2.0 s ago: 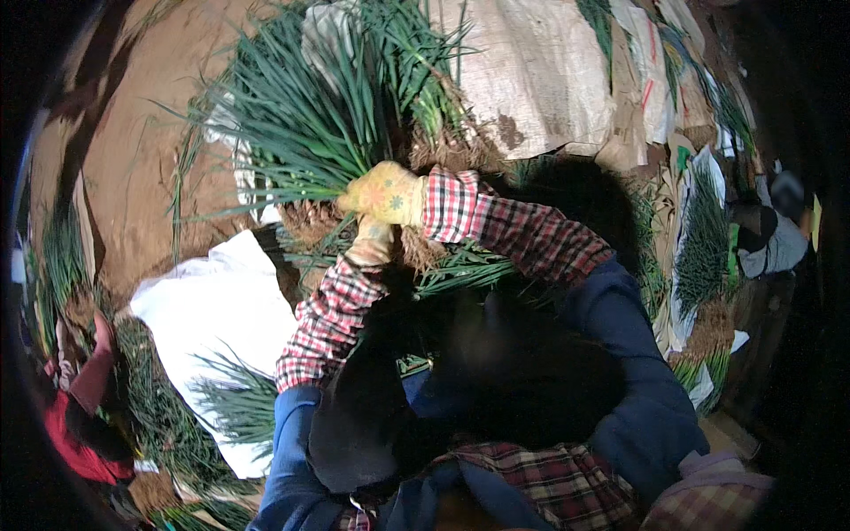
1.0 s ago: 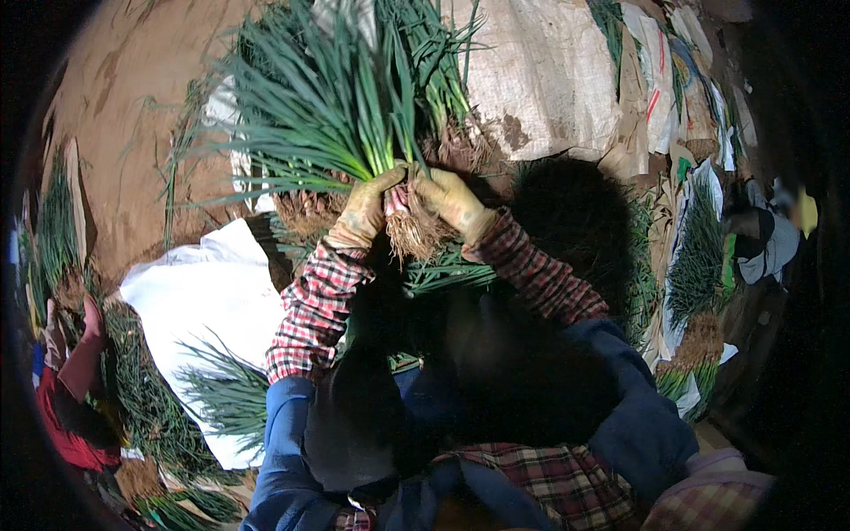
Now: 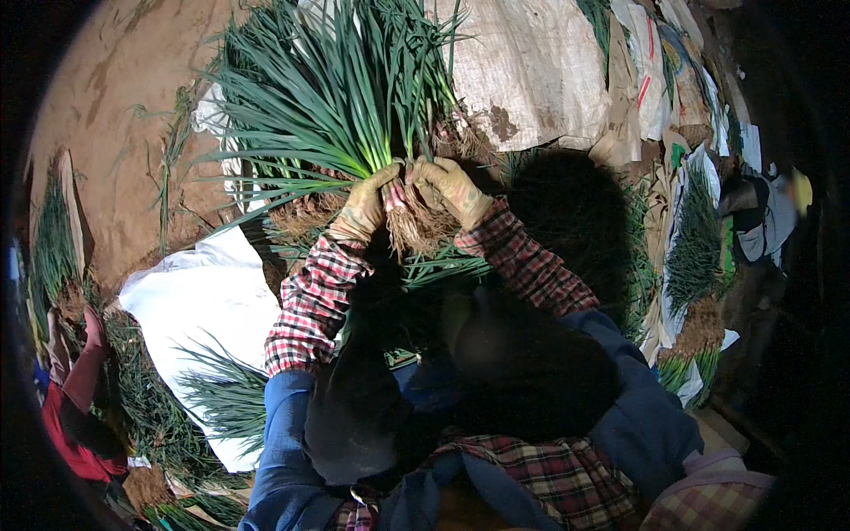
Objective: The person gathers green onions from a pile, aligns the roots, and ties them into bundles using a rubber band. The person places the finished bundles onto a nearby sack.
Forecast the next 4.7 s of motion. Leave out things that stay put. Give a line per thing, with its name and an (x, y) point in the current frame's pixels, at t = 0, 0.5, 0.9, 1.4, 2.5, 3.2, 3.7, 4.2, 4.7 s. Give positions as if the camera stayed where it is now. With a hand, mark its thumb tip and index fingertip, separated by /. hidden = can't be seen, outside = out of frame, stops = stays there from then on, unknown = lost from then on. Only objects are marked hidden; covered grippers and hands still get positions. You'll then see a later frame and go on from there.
large bunch of green onions: (348, 130) (350, 132) (327, 142) (175, 378) (240, 406) (208, 390) stops
small bunch of green onions: hidden hidden hidden hidden (296, 176) (314, 202) (175, 208) (211, 150) (163, 160)
white woven sack: (226, 133) (226, 133) (226, 133) (226, 133) (226, 133) (226, 133) (226, 133) (383, 62) (224, 69)
pile of green onions with muddy roots: (292, 170) (292, 170) (292, 170) (292, 170) (292, 170) (292, 170) (292, 170) (302, 111) (242, 96)
left hand: (396, 168)/(402, 168) (405, 181)/(402, 180) (403, 181)/(404, 180) (251, 303)/(258, 289) (274, 344)/(273, 336) (349, 230)/(357, 229) (206, 207)/(208, 206) (231, 172)/(240, 174) (185, 158)/(193, 145)
right hand: (415, 167)/(411, 177) (399, 152)/(419, 151) (395, 155)/(402, 149) (521, 288)/(532, 286) (368, 182)/(367, 173) (338, 214)/(340, 212) (385, 202)/(387, 167) (428, 106)/(421, 113) (275, 24)/(278, 38)

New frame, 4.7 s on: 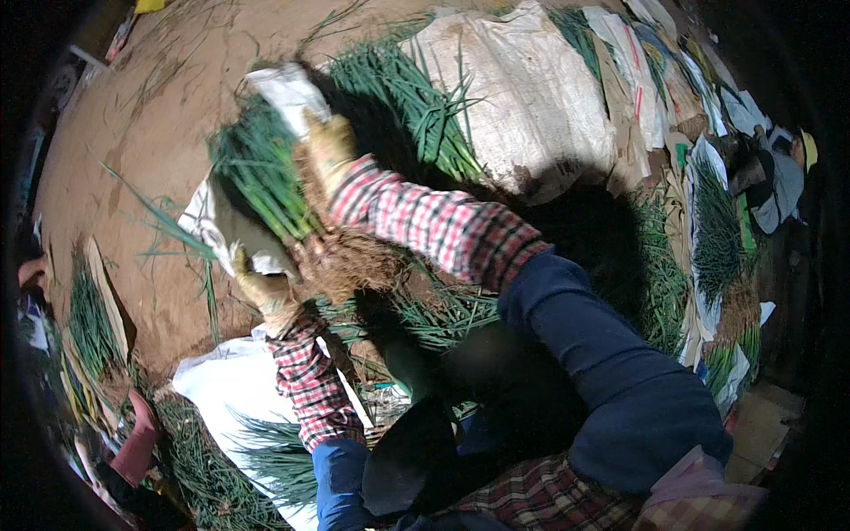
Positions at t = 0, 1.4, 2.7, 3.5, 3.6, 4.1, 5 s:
small bunch of green onions: (212, 255) (257, 319) (316, 270) (313, 293) (316, 290) (321, 282) (233, 326)
white woven sack: (259, 166) (326, 197) stops
pile of green onions with muddy roots: (286, 192) (270, 243) stops
left hand: (235, 253)/(240, 240) (272, 325)/(280, 317) (337, 281)/(344, 271) (327, 316)/(338, 310) (334, 312)/(346, 310) (358, 302)/(358, 302) (280, 317)/(295, 319)
right hand: (302, 121)/(305, 133) (343, 207)/(343, 187) (329, 265)/(341, 270) (322, 296)/(327, 303) (341, 294)/(344, 297) (350, 291)/(360, 281) (333, 224)/(348, 219)

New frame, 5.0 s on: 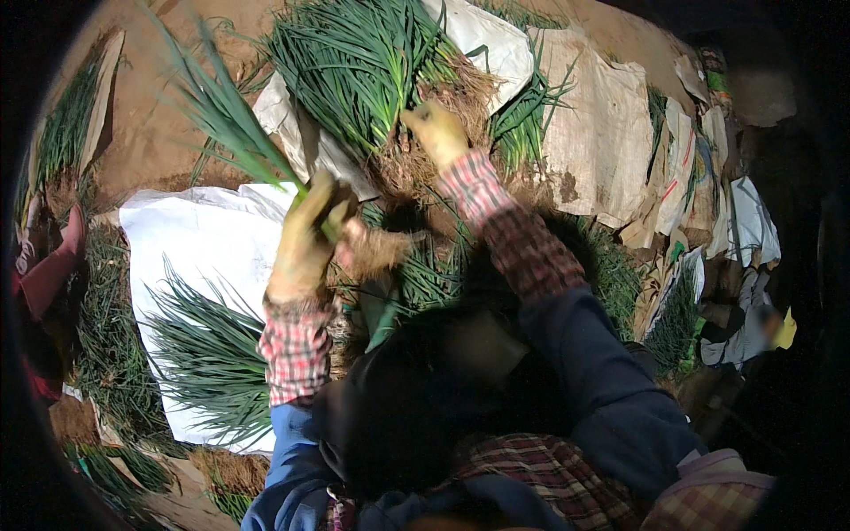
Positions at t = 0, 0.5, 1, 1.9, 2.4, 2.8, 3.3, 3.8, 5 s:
small bunch of green onions: (263, 159) (367, 139) (364, 154) (363, 157) (336, 151) (328, 155) (321, 163) (325, 165) (354, 117)
left hand: (329, 176)/(339, 188) (390, 166)/(385, 171) (388, 186)/(385, 182) (384, 184)/(387, 191) (349, 179)/(364, 177) (345, 188)/(362, 190) (336, 193)/(349, 198) (335, 203)/(349, 207) (387, 147)/(386, 150)
right hand: (407, 122)/(418, 127) (391, 150)/(391, 158) (378, 148)/(383, 149) (399, 148)/(400, 153) (438, 252)/(437, 252) (389, 197)/(387, 204) (384, 176)/(374, 192) (351, 160)/(353, 169) (398, 169)/(409, 162)

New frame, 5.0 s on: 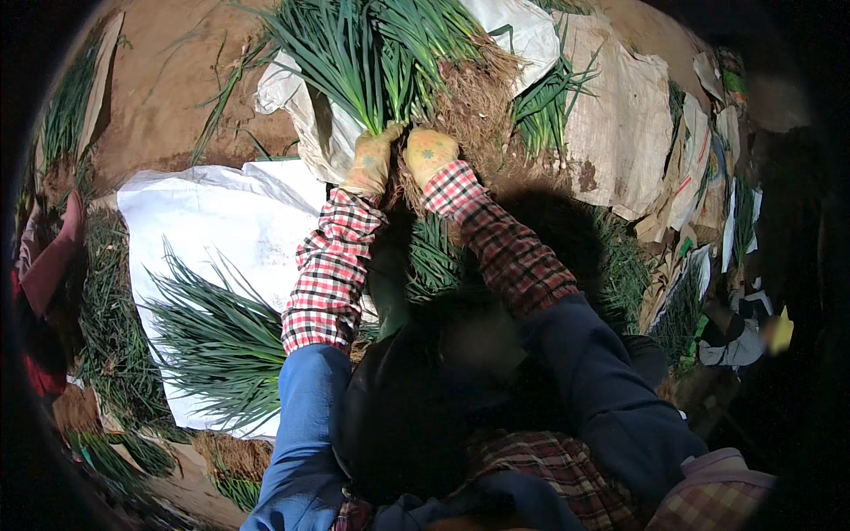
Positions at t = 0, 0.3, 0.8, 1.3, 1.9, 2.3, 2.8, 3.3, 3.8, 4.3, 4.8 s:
small bunch of green onions: (361, 96) (349, 118) (360, 148) (350, 159) (370, 158) (344, 161) (338, 153) (342, 141) (233, 115) (349, 119) (355, 124)
left hand: (396, 127)/(395, 130) (385, 141)/(394, 136) (389, 183)/(391, 183) (365, 188)/(376, 197) (394, 193)/(396, 200) (368, 190)/(376, 202) (373, 191)/(363, 193) (348, 186)/(371, 185) (275, 140)/(306, 146) (397, 147)/(402, 141) (388, 165)/(393, 160)
right hand: (407, 150)/(419, 143) (404, 165)/(417, 158) (398, 169)/(402, 180) (389, 171)/(388, 180) (411, 179)/(404, 177) (433, 199)/(427, 200) (371, 200)/(380, 187) (444, 188)/(441, 194) (456, 102)/(469, 100) (466, 105)/(483, 82) (416, 207)/(400, 183)

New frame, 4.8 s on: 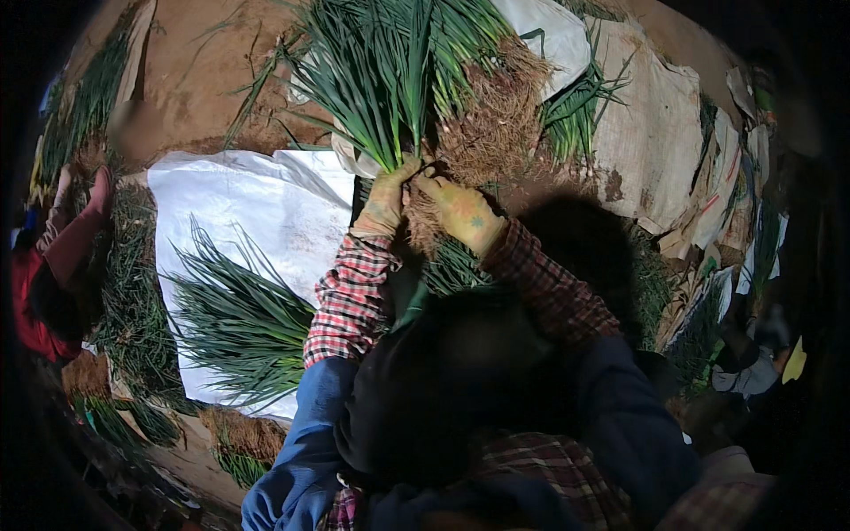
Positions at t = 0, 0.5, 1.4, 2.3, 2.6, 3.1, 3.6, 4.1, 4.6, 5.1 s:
small bunch of green onions: (381, 122) (377, 132) (367, 125) (393, 124) (388, 140) (388, 139) (399, 143) (288, 161) (356, 129) (378, 130)
left hand: (411, 163)/(417, 159) (405, 173)/(408, 171) (386, 182)/(389, 187) (428, 161)/(437, 163) (415, 180)/(427, 179) (418, 182)/(425, 187) (415, 202)/(426, 191) (326, 216)/(344, 196) (413, 169)/(419, 167) (425, 187)/(426, 188)
right hand: (436, 206)/(421, 182) (415, 141)/(414, 144) (466, 241)/(482, 232) (434, 203)/(444, 183) (432, 143)/(429, 152) (459, 182)/(456, 186) (423, 202)/(422, 198) (470, 186)/(483, 179) (461, 113)/(466, 119) (427, 159)/(429, 167)

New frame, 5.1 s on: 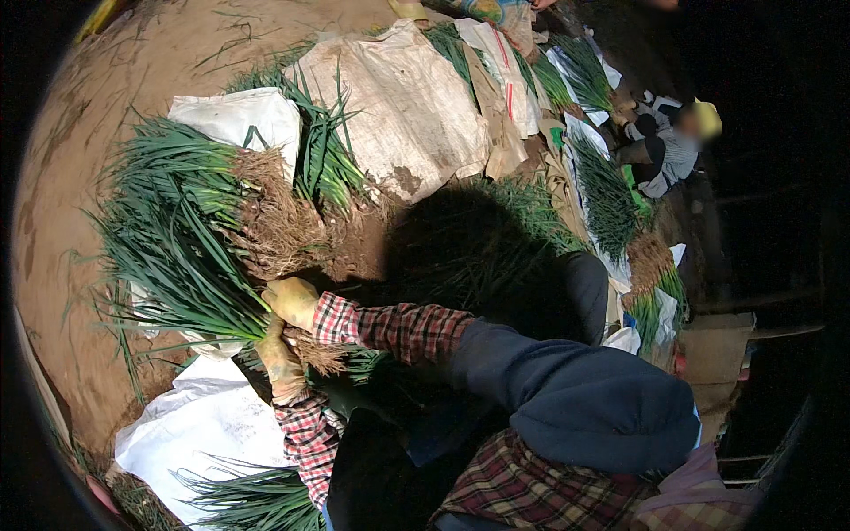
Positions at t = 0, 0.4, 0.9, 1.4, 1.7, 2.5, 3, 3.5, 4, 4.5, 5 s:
small bunch of green onions: (219, 303) (191, 332) (162, 362) (202, 328) (200, 334) (194, 343) (192, 341) (194, 345) (204, 329) (212, 305) (222, 323)
pile of green onions with muddy roots: (206, 199) (206, 199) (206, 199) (206, 199) (190, 218) (198, 213) (196, 211) (194, 215) (197, 251) stops
left hand: (278, 314)/(281, 312) (242, 355)/(244, 342) (210, 354)/(205, 327) (248, 337)/(251, 327) (250, 345)/(251, 336) (242, 351)/(234, 332) (240, 348)/(233, 331) (238, 354)/(230, 335) (256, 321)/(260, 311) (266, 308)/(267, 294) (277, 313)/(277, 310)
right hand: (265, 292)/(273, 295) (307, 289)/(317, 291) (327, 306)/(331, 293) (272, 243)/(278, 212) (242, 305)/(234, 275) (279, 266)/(278, 255) (257, 274)/(255, 266) (259, 268)/(257, 259) (291, 308)/(291, 301) (299, 341)/(304, 334) (256, 317)/(255, 285)

